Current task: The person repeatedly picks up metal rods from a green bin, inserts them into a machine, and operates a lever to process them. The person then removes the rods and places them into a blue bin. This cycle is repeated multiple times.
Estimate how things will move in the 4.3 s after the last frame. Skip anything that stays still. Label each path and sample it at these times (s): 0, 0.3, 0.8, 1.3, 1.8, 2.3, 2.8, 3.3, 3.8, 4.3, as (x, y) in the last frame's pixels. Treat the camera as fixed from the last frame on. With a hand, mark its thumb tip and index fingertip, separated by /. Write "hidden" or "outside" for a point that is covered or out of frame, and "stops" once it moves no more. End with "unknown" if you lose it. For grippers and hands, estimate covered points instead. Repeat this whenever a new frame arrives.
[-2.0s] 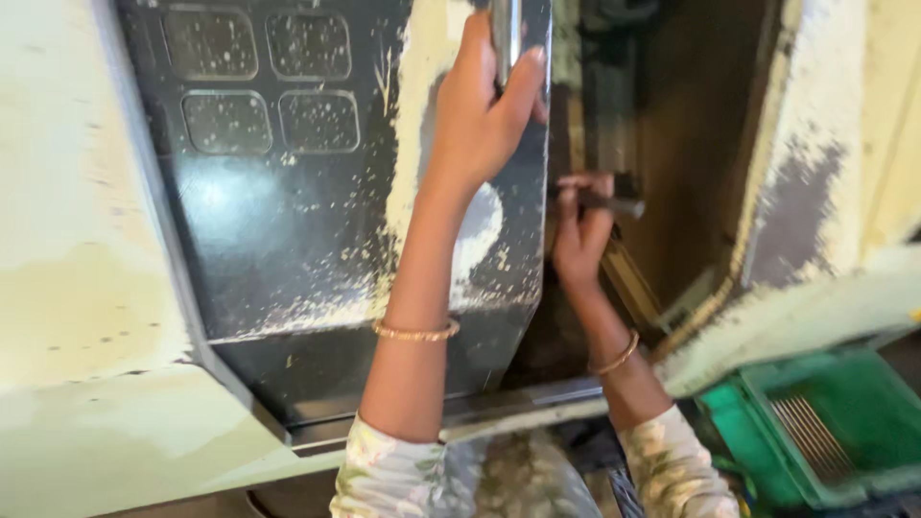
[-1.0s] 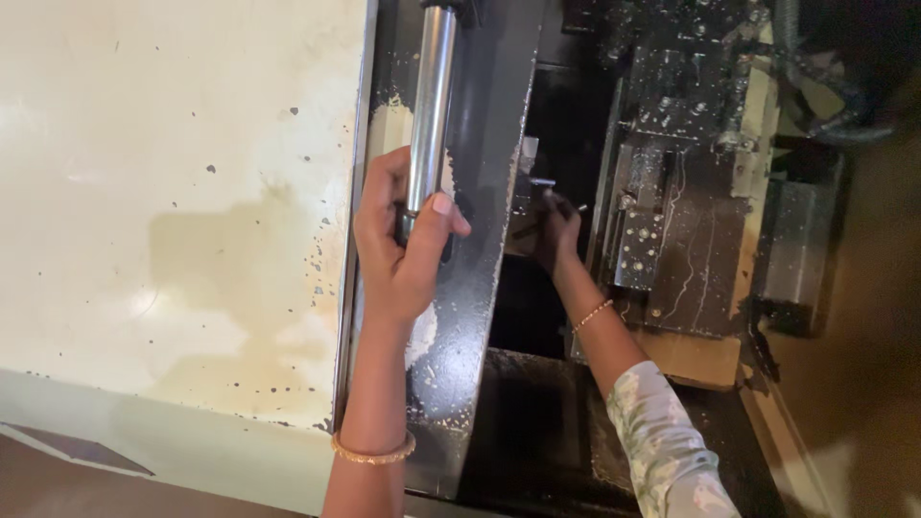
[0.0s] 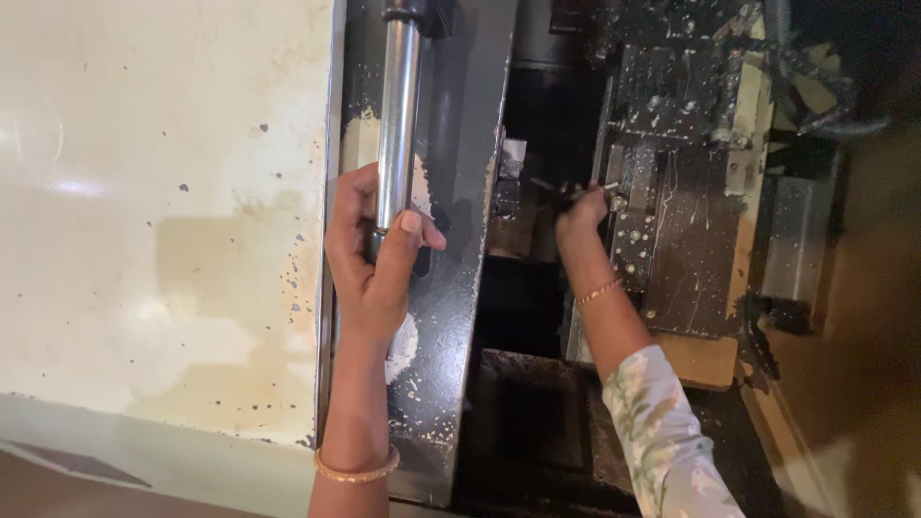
dark sliding machine door with steel handle: (420, 273) (414, 273) (417, 271) (419, 267) (413, 262) (408, 261) (408, 260) (407, 261) (381, 247) (322, 196)
steel rod: (599, 190) (540, 187) (558, 184) (539, 183) (535, 183) (538, 180) (540, 180) stops
steel rod: (550, 187) (567, 195) (578, 176) (577, 200) (543, 203) (540, 203) (546, 197) (568, 180) (511, 447) outside
left hand: (410, 210)/(397, 169) (411, 205)/(397, 169) (410, 206)/(398, 169) (415, 204)/(401, 168) (416, 200)/(407, 171) (416, 198)/(406, 167) (421, 199)/(409, 165) (422, 201)/(406, 170) (406, 181)/(394, 162) (335, 154)/(343, 174)
right hand: (595, 181)/(586, 178) (588, 181)/(576, 180) (582, 170)/(570, 168) (572, 189)/(574, 183) (536, 216)/(547, 180) (531, 221)/(549, 179) (537, 202)/(548, 186) (549, 175)/(550, 175) (513, 433)/(518, 433) outside

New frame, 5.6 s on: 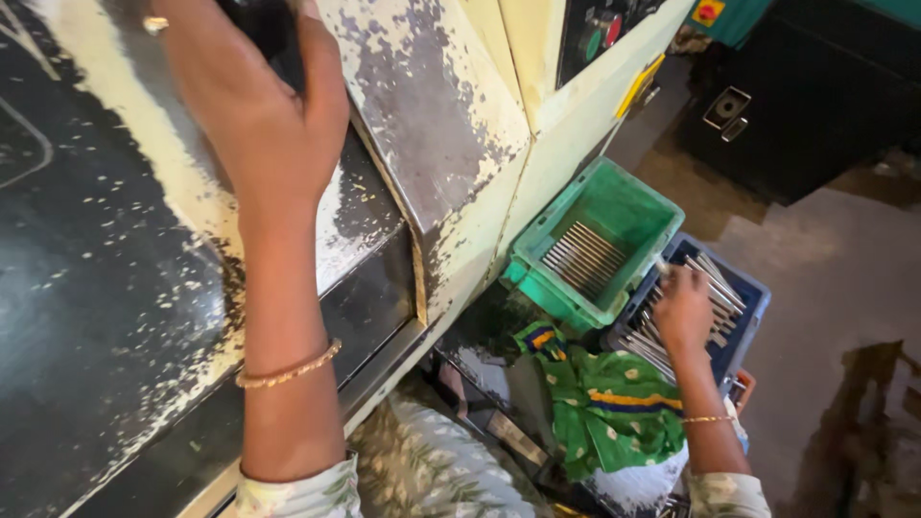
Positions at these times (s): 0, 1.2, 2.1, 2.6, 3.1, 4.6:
dark sliding machine door with steel handle: (166, 230) (219, 253) stops
steel rod: (663, 270) (593, 348) (537, 376) (542, 384) (543, 381) (622, 214)
left hand: (310, 41)/outside (523, 360)/(523, 341) (511, 343)/(524, 356) (510, 345)/(522, 359) (514, 345)/(526, 360) (512, 348)/(502, 329)
right hand: (669, 287)/(671, 273) (592, 359)/(593, 347) (558, 384)/(548, 376) (561, 388)/(548, 381) (562, 385)/(549, 379) (623, 221)/(628, 218)

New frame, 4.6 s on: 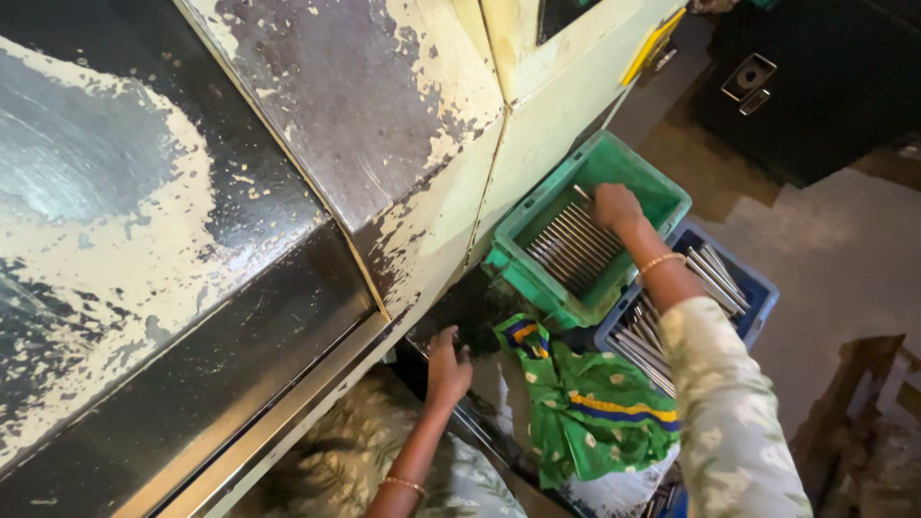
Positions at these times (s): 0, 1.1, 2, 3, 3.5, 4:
green patterned cloth with yellow and blue stripe: (593, 406) (593, 406) (542, 381) (508, 382) (506, 389) (506, 389)
left hand: (465, 348)/(455, 327) (406, 413)/(405, 404) (304, 440)/(325, 419) unknown
right hand: (588, 207)/(594, 202) (581, 217)/(582, 205) (505, 367)/(517, 362) (482, 386)/(479, 364) (664, 325)/(681, 312) (656, 303)/(678, 302)

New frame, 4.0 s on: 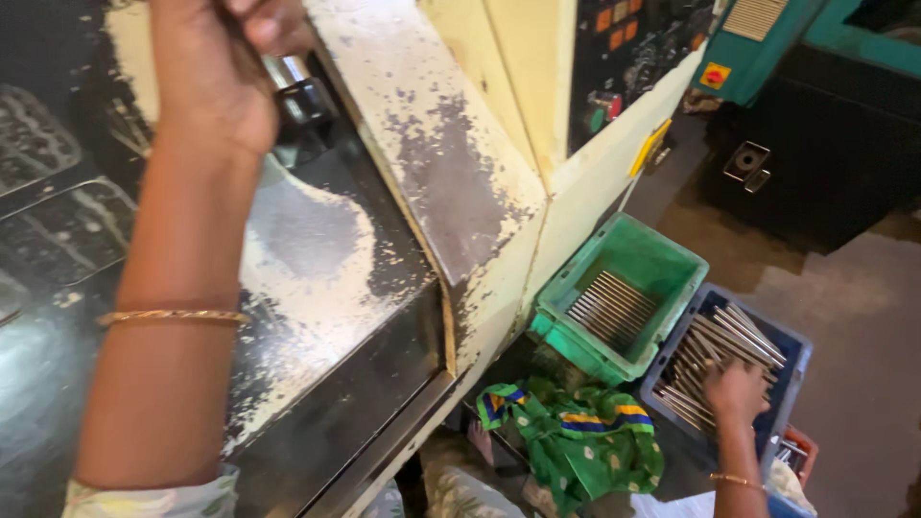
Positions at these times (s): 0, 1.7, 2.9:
left hand: outside/(223, 25) outside outside
right hand: (708, 363)/(729, 361) outside outside

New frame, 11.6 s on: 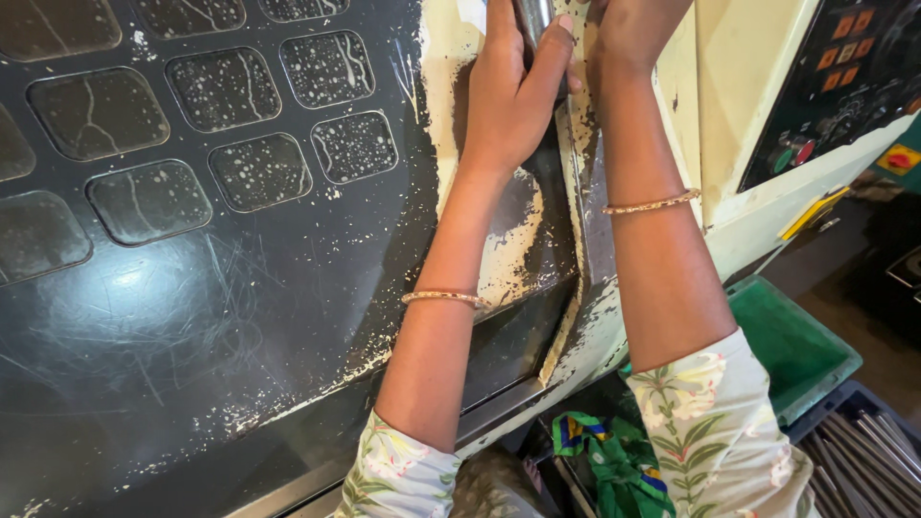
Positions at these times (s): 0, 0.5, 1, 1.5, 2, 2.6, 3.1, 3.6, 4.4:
left hand: (566, 25)/outside (562, 27)/outside (562, 26)/outside (560, 29)/outside (557, 27)/outside (555, 24)/(549, 22) (558, 18)/(548, 34) (555, 17)/(548, 39) (552, 19)/(543, 43)

